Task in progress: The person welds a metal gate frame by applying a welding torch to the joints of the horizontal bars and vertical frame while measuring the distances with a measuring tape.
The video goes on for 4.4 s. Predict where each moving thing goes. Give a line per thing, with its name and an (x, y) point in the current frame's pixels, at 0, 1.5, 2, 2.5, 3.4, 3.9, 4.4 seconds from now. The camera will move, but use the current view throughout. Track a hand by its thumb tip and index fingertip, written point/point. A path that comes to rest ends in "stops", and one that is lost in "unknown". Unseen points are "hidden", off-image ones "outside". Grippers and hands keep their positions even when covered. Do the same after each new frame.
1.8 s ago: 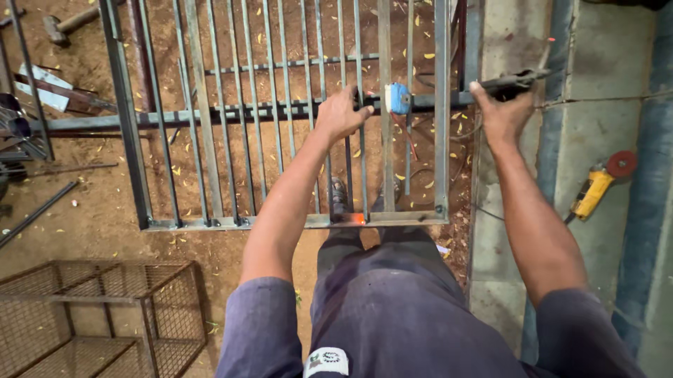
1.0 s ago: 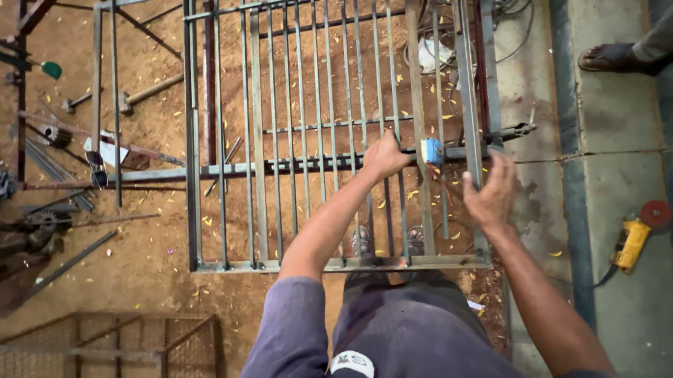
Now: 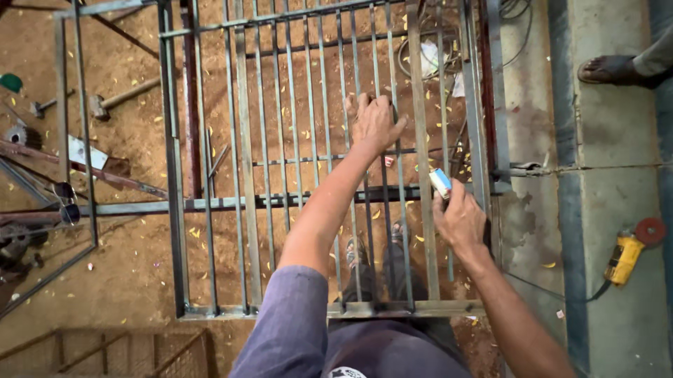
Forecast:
blue tape measure: (441, 183) (510, 293) (505, 281) (484, 51) (443, 61) (440, 64) (438, 66)
left hand: (406, 119)/(385, 109) (399, 101)/(388, 109) (398, 100)/(385, 106) (400, 105)/(390, 114) (401, 105)/(390, 119) stops
right hand: (435, 195)/(453, 178) (537, 258)/(511, 266) (513, 245)/(478, 271) (452, 58)/(455, 39) (431, 60)/(434, 48) (433, 65)/(436, 54) (428, 65)/(436, 57)

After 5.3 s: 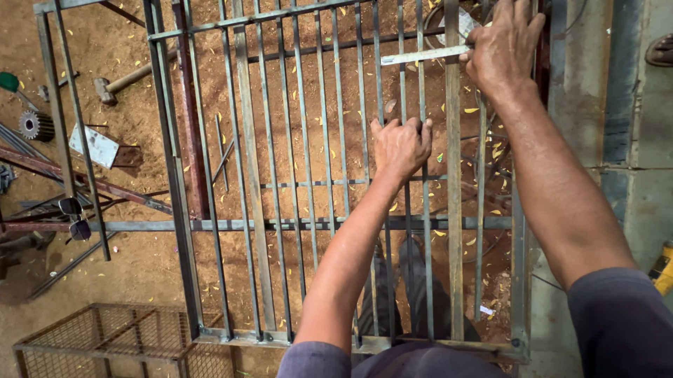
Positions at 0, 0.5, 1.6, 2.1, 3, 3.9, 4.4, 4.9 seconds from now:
black welding electrode holder: (573, 323) (573, 323) (573, 323) (573, 323) (573, 323) (573, 323) (634, 291) (461, 19)
blue tape measure: (476, 44) (477, 43) (477, 46) (489, 56) (466, 233) (463, 222) stops
small dark metal spacer piece: (420, 127) (420, 127) (421, 129) (423, 135) (428, 136) (427, 140) (423, 132) (419, 125)
left hand: (430, 120)/(416, 135) (431, 120)/(418, 134) (432, 124)/(420, 136) (441, 134)/(421, 141) (443, 140)/(425, 142) (441, 141)/(423, 140) (439, 134)/(422, 133) (435, 127)/(418, 130)
right hand: (472, 55)/(478, 47) (469, 58)/(476, 45) (467, 59)/(475, 48) (471, 70)/(487, 42) (455, 227)/(475, 207) (559, 241)/(599, 233) (561, 207)/(601, 188) (492, 50)/outside

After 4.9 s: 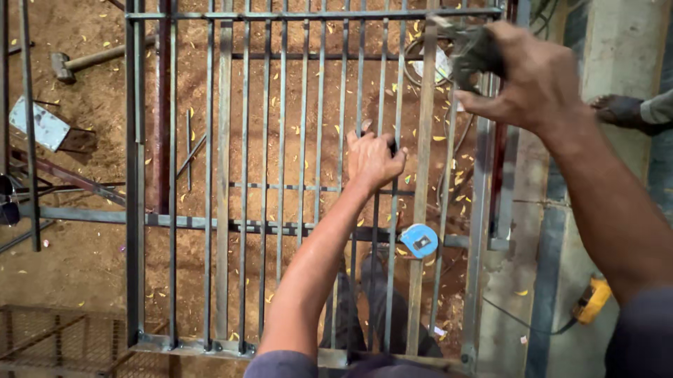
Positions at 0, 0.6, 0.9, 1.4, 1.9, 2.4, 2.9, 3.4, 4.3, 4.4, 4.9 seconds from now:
black welding electrode holder: (473, 53) (425, 31) (420, 30) (422, 30) (425, 26) (424, 25) (427, 22) (423, 26) (425, 22) stops
right hand: (463, 92)/(495, 34) (430, 70)/(442, 11) (430, 69)/(438, 12) (431, 68)/(442, 10) (433, 68)/(443, 10) (430, 65)/(444, 11) (430, 63)/(444, 10) (429, 63)/(438, 9) (438, 51)/(440, 6) (437, 62)/(441, 1) (433, 60)/(442, 4)

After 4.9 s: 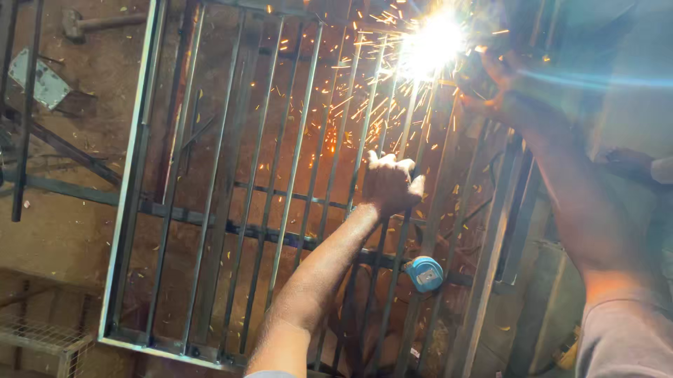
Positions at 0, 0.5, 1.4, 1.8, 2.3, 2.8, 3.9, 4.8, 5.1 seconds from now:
black welding electrode holder: (476, 71) (594, 128) (535, 245) (573, 287) stops
blue tape measure: (424, 273) (424, 273) (424, 273) (424, 273) (459, 242) (469, 277) (486, 357) (487, 344) (481, 341)
small dark metal spacer piece: (412, 174) (409, 174) (406, 168) (409, 157) (358, 240) (265, 306) hidden hidden hidden
left hand: (422, 179)/(408, 180) (417, 178)/(402, 178) (420, 178)/(403, 173) (423, 172)/(408, 139) (361, 250)/(361, 226) (248, 295)/(271, 289) (443, 227)/(429, 211) (445, 188)/(432, 171) (461, 193)/(444, 190)
right hand: (467, 104)/(487, 52) (550, 145)/(608, 110) (494, 227)/(541, 225) (496, 287)/(531, 277) (435, 215)/(457, 197) (483, 254)/(485, 238) (498, 324)/(494, 324) (492, 312)/(488, 308) (485, 308)/(483, 304)

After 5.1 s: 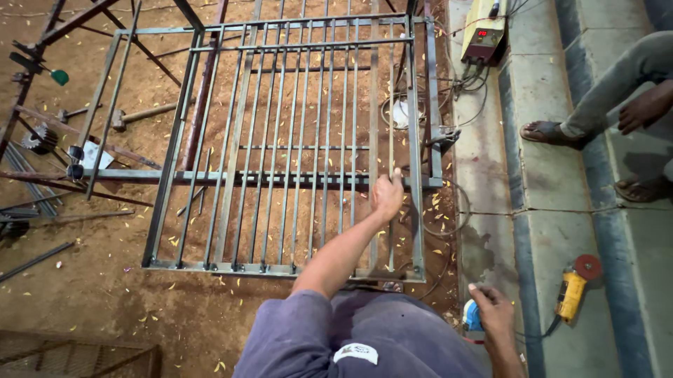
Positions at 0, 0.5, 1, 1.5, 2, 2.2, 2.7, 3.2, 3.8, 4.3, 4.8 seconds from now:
blue tape measure: (473, 315) (464, 320) (463, 319) (429, 291) hidden hidden hidden hidden hidden hidden hidden
thin square steel rod: (391, 160) (385, 153) (382, 154) (383, 152) (381, 154) (382, 153) (386, 154) (383, 158) (392, 162) (403, 176) (409, 170)
left hand: (398, 172)/(390, 181) (392, 182)/(390, 191) (390, 181)/(389, 190) (393, 178)/(391, 187) (396, 180)/(393, 191) (397, 180)/(395, 191) (402, 185)/(398, 195) (401, 166)/(393, 176) (408, 162)/(402, 169) (409, 182)/(408, 181) (422, 181)/(416, 179)
right hand: (472, 290)/(472, 291) (463, 294)/(466, 297) (463, 293)/(468, 296) (417, 262)/(426, 256) (386, 258)/(396, 250) (386, 262)/(394, 254) (386, 264)/(397, 256) (391, 267)/(400, 258) (387, 279)/(400, 271) (385, 288)/(401, 278) (388, 286)/(402, 281)

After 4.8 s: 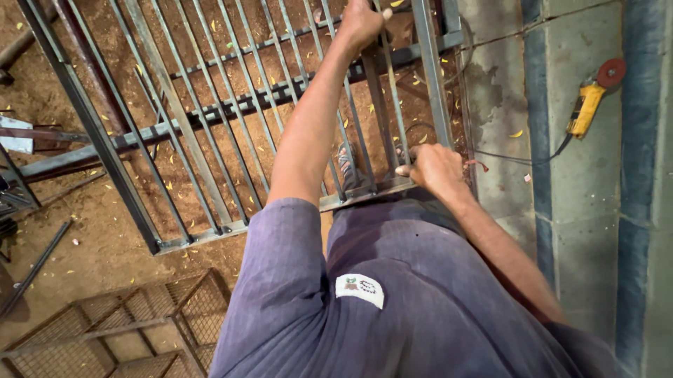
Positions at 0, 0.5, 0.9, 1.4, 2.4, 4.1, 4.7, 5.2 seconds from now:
blue tape measure: hidden hidden hidden hidden (627, 336) (497, 125) (495, 123) (408, 168)
thin square steel rod: (381, 21) (376, 11) (370, 13) (372, 11) (386, 32) hidden hidden (370, 61)
left hand: (391, 11)/(382, 12) (392, 29)/(373, 29) (383, 28)/(372, 31) (386, 30)/(368, 24) (394, 20)/(377, 21) unknown
right hand: (397, 171)/(410, 156) (399, 170)/(414, 161) (397, 172)/(414, 165) (402, 166)/(420, 158) outside/(610, 322) (485, 138)/(484, 130) (483, 136)/(480, 126) (392, 174)/(404, 163)

